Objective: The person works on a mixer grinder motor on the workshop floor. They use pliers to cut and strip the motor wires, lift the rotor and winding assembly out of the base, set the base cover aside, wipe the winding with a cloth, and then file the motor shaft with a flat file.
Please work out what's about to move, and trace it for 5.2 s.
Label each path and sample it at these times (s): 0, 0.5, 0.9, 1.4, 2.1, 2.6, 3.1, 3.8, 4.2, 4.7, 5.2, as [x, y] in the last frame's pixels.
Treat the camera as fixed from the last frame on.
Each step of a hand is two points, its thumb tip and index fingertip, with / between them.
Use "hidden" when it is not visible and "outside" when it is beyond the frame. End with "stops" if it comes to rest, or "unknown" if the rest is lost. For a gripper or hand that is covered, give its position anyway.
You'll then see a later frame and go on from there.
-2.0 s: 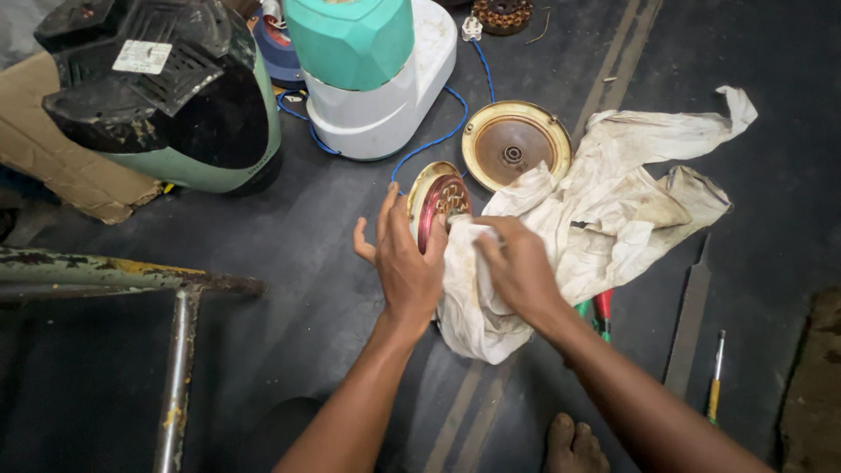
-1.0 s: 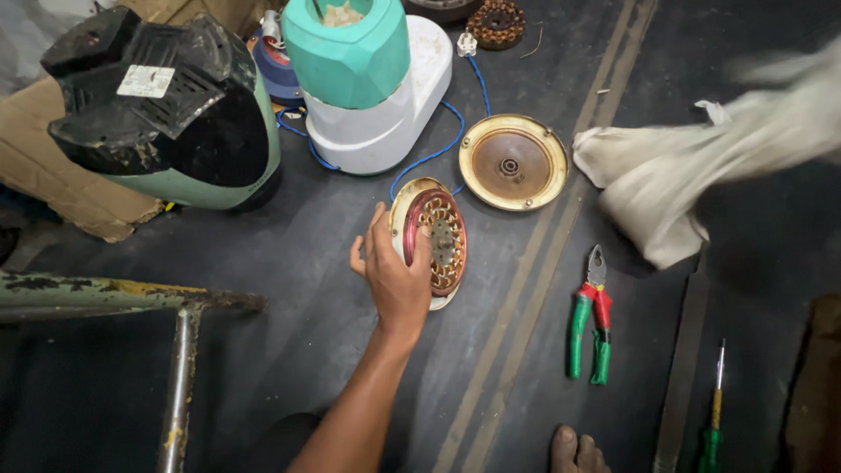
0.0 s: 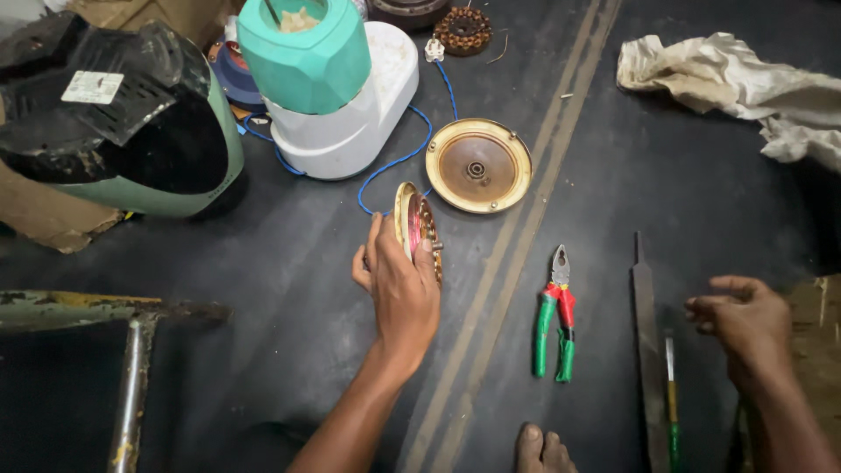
flat metal file: [649, 361] [660, 360] [765, 337] [634, 395] [510, 317] [483, 285] [474, 283] [477, 283] [480, 285] [480, 287] [478, 279]
green-handled screwdriver: [671, 401] [689, 404] stops
left hand: [425, 245]/[396, 215] [410, 248]/[367, 216] [417, 221]/[391, 181] [433, 222]/[413, 171] [441, 220]/[417, 169] [439, 223]/[413, 176] [429, 229]/[400, 181] [434, 226]/[406, 181] [434, 238]/[401, 183] [430, 233]/[400, 184] [426, 236]/[389, 183]
right hand: [690, 297]/[704, 283] [642, 307]/[674, 295] [776, 349]/[775, 318] [639, 397]/[641, 393] [512, 332]/[511, 330] [499, 329]/[495, 267] [495, 334]/[490, 271] [502, 331]/[493, 271] [503, 338]/[495, 273] [508, 340]/[496, 272] [504, 334]/[494, 271]

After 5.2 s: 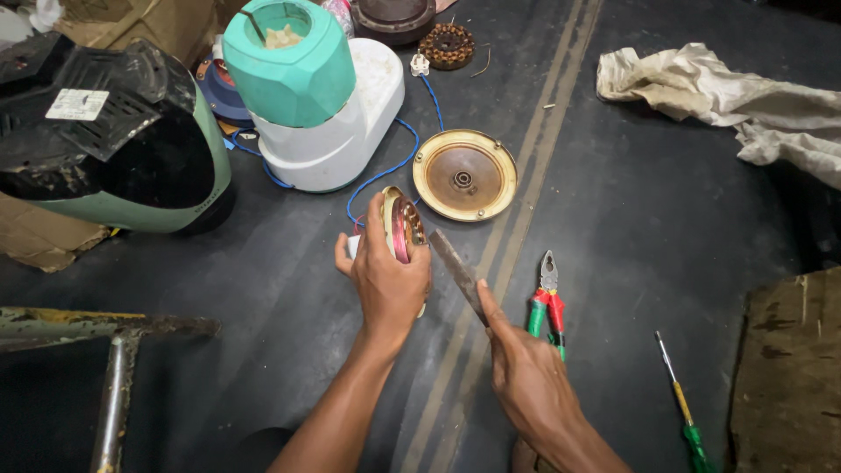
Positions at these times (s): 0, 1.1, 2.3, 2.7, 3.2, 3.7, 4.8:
motor winding assembly with cream cover: [403, 242] [406, 240] [406, 250] [400, 260] [399, 273] stops
flat metal file: [468, 286] [472, 287] [476, 292] [502, 297] [482, 309] [454, 308] [461, 309]
left hand: [415, 245]/[377, 193] [418, 247]/[385, 193] [404, 226]/[385, 198] [402, 243]/[383, 217] [404, 245]/[371, 207] [398, 240]/[374, 210] [408, 242]/[376, 205]
right hand: [494, 341]/[483, 278] [499, 341]/[486, 276] [496, 338]/[492, 282] [510, 340]/[516, 287] [502, 361]/[499, 302] [493, 363]/[467, 293] [498, 365]/[473, 292]

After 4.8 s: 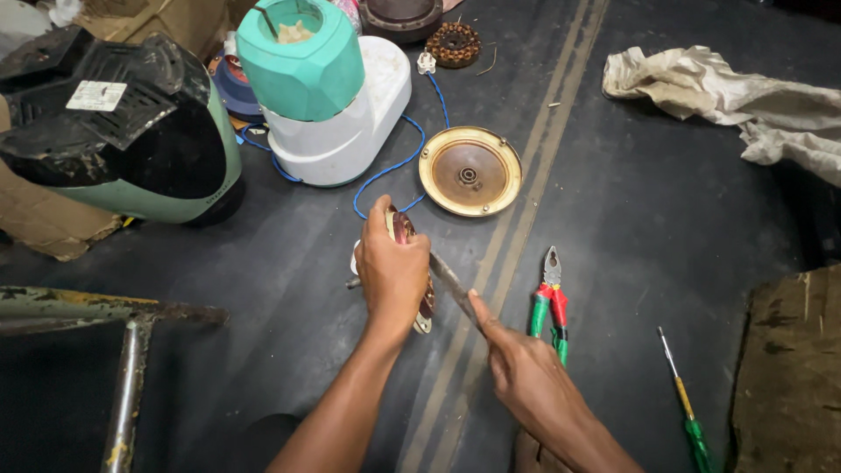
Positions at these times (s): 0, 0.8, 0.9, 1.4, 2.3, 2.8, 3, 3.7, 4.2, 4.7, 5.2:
left hand: [413, 236]/[383, 199] [407, 229]/[382, 196] [408, 227]/[384, 195] [415, 227]/[389, 192] [430, 231]/[397, 191] [412, 228]/[387, 194] [415, 230]/[385, 195] [413, 233]/[384, 198] [406, 228]/[382, 197] stops

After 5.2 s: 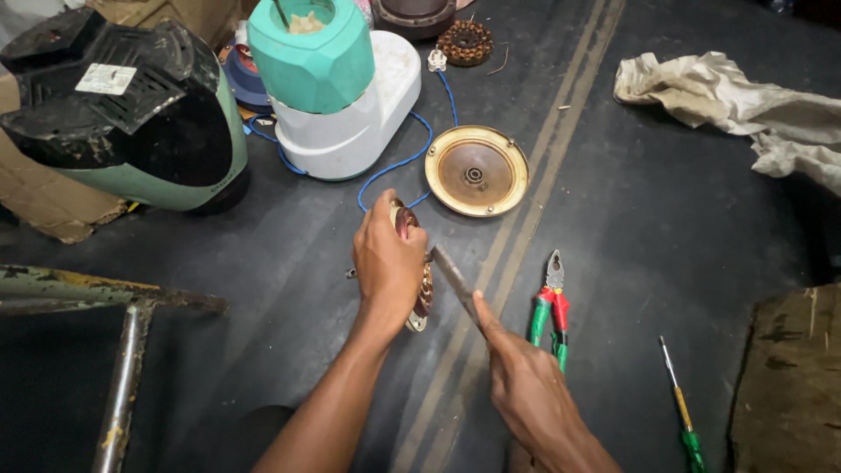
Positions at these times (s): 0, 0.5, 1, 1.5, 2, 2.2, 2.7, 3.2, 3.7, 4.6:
flat metal file: [467, 300] [465, 292] [472, 296] [460, 296] [472, 295] [459, 302] [493, 313] [483, 308] [456, 303] [476, 294]
left hand: [409, 226]/[388, 192] [413, 228]/[385, 190] [412, 229]/[388, 192] [409, 225]/[387, 193] [408, 224]/[385, 191] [410, 224]/[386, 192] [426, 236]/[398, 191] [418, 232]/[393, 190] [408, 228]/[382, 191] [413, 222]/[395, 191]
right hand: [498, 360]/[481, 289] [495, 358]/[479, 285] [499, 355]/[483, 286] [498, 363]/[479, 288] [496, 358]/[484, 286] [488, 356]/[479, 289] [497, 353]/[511, 323] [497, 363]/[497, 298] [495, 371]/[471, 298] [503, 362]/[487, 286]

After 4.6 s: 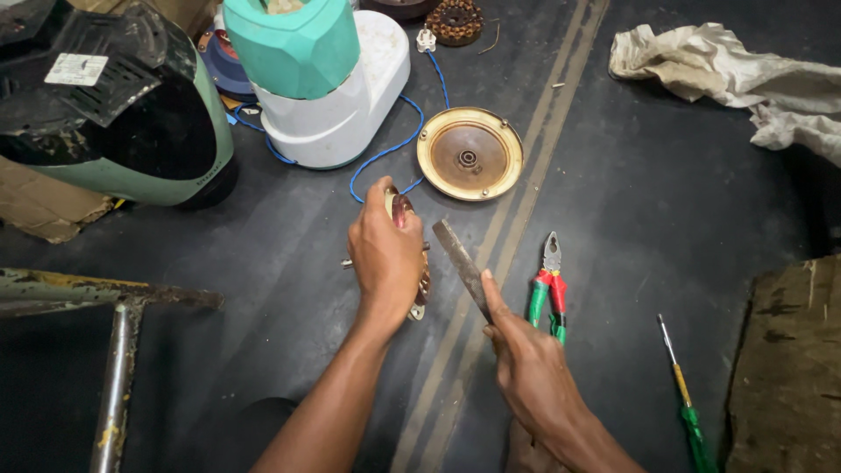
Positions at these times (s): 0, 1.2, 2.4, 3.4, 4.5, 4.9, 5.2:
right hand: [502, 346]/[484, 271] [495, 344]/[480, 273] [492, 334]/[485, 272] [498, 338]/[502, 272] [495, 342]/[483, 277] [501, 339]/[496, 273] [502, 342]/[497, 274]

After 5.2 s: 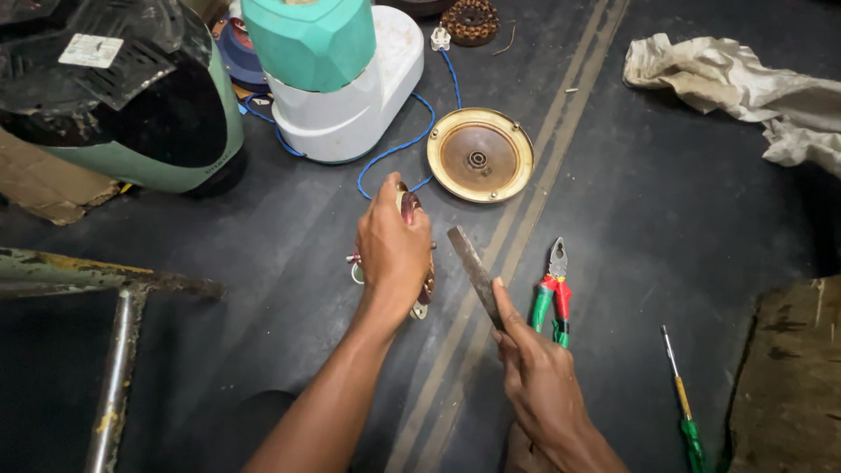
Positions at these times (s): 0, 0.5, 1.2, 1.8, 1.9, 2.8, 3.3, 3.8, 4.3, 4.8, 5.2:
flat metal file: [484, 285] [477, 276] [474, 287] [467, 288] [470, 287] [463, 291] [483, 278] [469, 288] [467, 289] [481, 280] [481, 278]
right hand: [504, 346]/[502, 277] [500, 344]/[490, 273] [495, 346]/[494, 282] [498, 344]/[484, 275] [497, 341]/[486, 273] [494, 348]/[481, 277] [500, 342]/[496, 276] [498, 343]/[485, 275] [498, 348]/[486, 278] [497, 341]/[494, 272] [498, 343]/[494, 273]

